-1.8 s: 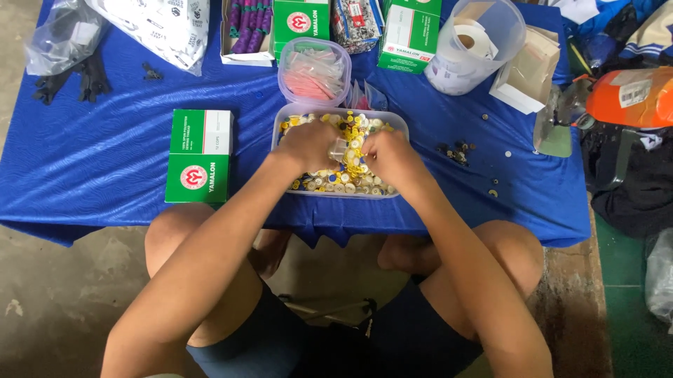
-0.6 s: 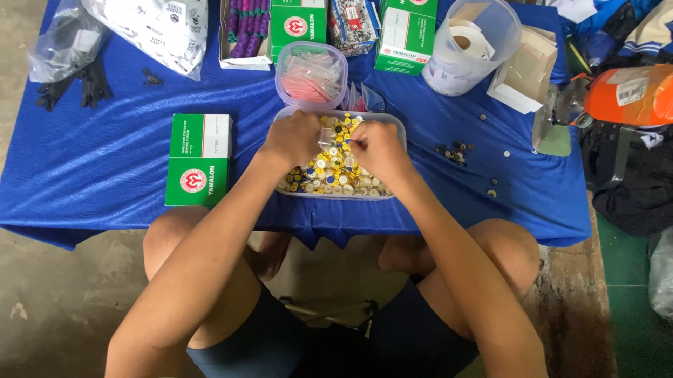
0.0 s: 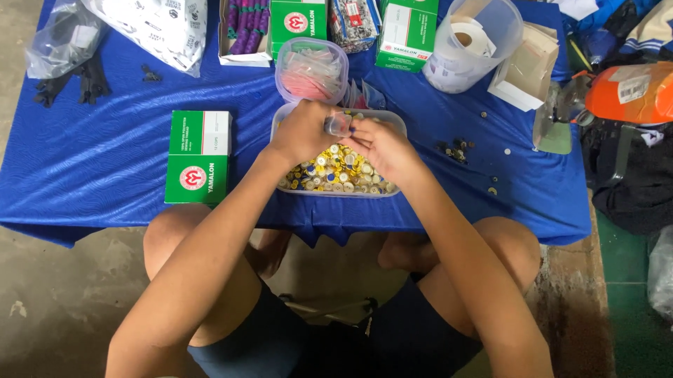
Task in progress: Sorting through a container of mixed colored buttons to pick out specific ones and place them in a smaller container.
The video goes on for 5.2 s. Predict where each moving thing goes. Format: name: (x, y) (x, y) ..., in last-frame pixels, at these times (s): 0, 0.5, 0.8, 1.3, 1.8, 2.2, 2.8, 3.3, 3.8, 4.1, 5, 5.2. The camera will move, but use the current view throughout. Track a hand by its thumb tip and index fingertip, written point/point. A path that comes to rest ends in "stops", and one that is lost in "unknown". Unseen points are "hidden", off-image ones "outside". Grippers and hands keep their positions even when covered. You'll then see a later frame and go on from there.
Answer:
small clear plastic bag: (338, 125) (340, 161) (337, 144) (337, 151) (335, 149) (334, 136) (331, 126) (334, 126) (330, 120) (329, 120) (341, 163) (344, 165)
handful of blue buttons: (352, 129) hidden hidden hidden (371, 138) (369, 141) (361, 142) (355, 140) hidden hidden hidden hidden
left hand: (343, 136)/(347, 127) (327, 164)/(328, 158) (327, 150)/(331, 141) (322, 152)/(321, 144) (318, 150)/(319, 138) (322, 144)/(323, 140) (334, 134)/(341, 130) (342, 132)/(350, 128) (333, 133)/(337, 127) (329, 133)/(333, 128) (327, 163)/(333, 158) (331, 166)/(337, 161)
right hand: (351, 119)/(342, 121) (354, 169)/(356, 161) (353, 170)/(352, 164) (349, 166)/(348, 159) (352, 138)/(353, 139) (370, 125)/(366, 132) (359, 129)/(356, 133) (355, 124)/(348, 131) (342, 128)/(338, 127) (355, 122)/(352, 123) (380, 139)/(368, 144) (380, 155)/(384, 150)

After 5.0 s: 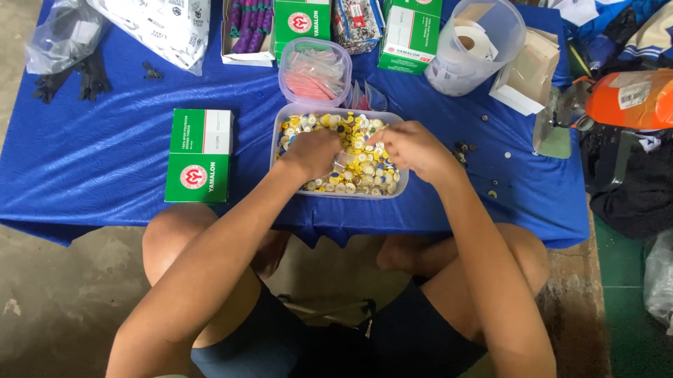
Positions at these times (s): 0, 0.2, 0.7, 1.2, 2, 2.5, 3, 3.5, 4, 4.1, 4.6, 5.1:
small clear plastic bag: (342, 162) (344, 164) (339, 136) (350, 135) (344, 159) (350, 143) (338, 158) (345, 134) (304, 129) (303, 137) (306, 129) (312, 117)
left hand: (327, 161)/(333, 157) (331, 166)/(338, 160) (338, 142)/(347, 140) (374, 140)/(387, 132) (333, 165)/(335, 160) (355, 149)/(366, 142) (331, 167)/(333, 160) (354, 136)/(362, 133) (288, 132)/(286, 129) (290, 134)/(287, 135) (288, 126)/(287, 126) (323, 133)/(316, 122)
right hand: (382, 139)/(369, 143) (380, 155)/(385, 149) (374, 152)/(374, 151) (372, 142)/(355, 125) (383, 172)/(389, 169) (354, 144)/(361, 150) (387, 127)/(373, 126) (368, 132)/(354, 141) (375, 125)/(375, 142) (348, 150)/(348, 158) (312, 169)/(310, 168) (338, 144)/(339, 146)

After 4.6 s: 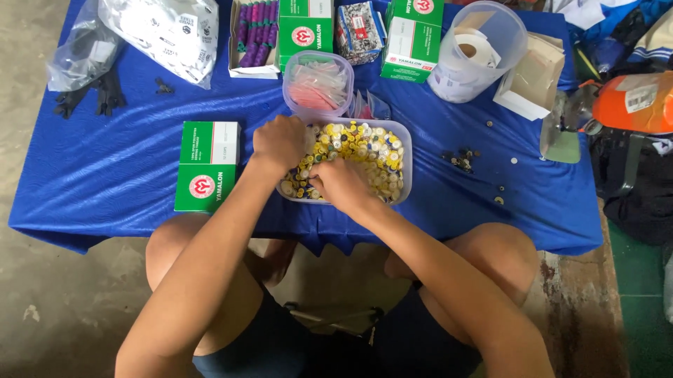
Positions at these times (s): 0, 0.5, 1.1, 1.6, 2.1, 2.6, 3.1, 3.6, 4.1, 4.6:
small clear plastic bag: (309, 140) (314, 128) (334, 140) (303, 154) (302, 156) (300, 159) (302, 163) (303, 163) (315, 149) (339, 154)
left hand: (292, 137)/(291, 137) (325, 143)/(318, 133) (358, 151)/(361, 144) (293, 163)/(292, 147) (287, 146)/(283, 149) (290, 152)/(283, 154) (286, 159)/(285, 157) (285, 157)/(286, 161) (323, 158)/(325, 153) (346, 164)/(350, 155)
right hand: (315, 178)/(313, 178) (339, 154)/(341, 156) (358, 137)/(342, 149) (355, 142)/(352, 157) (349, 147)/(346, 163) (347, 148)/(345, 164) (348, 148)/(343, 164) (346, 150)/(342, 166) (348, 147)/(338, 160) (355, 137)/(337, 153)

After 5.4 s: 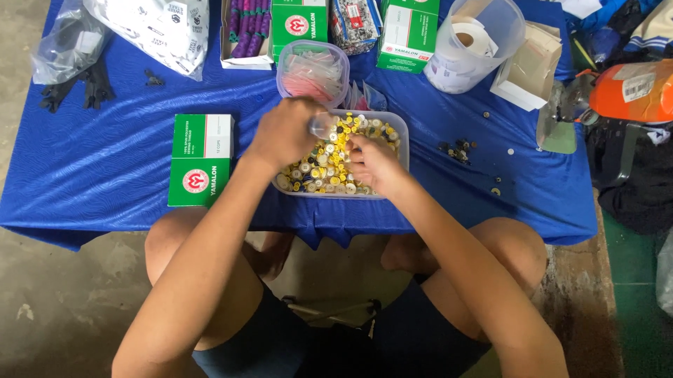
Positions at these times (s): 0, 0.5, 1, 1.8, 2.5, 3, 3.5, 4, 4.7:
small clear plastic bag: (322, 126) (311, 171) (311, 170) (315, 166) (309, 167) (307, 133) (324, 144) (307, 132) (319, 154)
handful of blue buttons: hidden hidden hidden hidden hidden hidden (346, 162) (355, 148) hidden
left hand: (313, 137)/(328, 128) (303, 188)/(304, 166) (306, 182)/(308, 174) (305, 167)/(305, 162) (306, 188)/(299, 171) (316, 150)/(316, 140) (334, 153)/(340, 149) (305, 141)/(318, 130) (307, 151)/(304, 144)
right hand: (352, 133)/(347, 148) (331, 166)/(360, 186) (327, 172)/(354, 192) (321, 172)/(332, 188) (313, 182)/(312, 177) (328, 147)/(327, 154) (342, 142)/(335, 153) (353, 128)/(341, 137) (389, 162)/(392, 160)

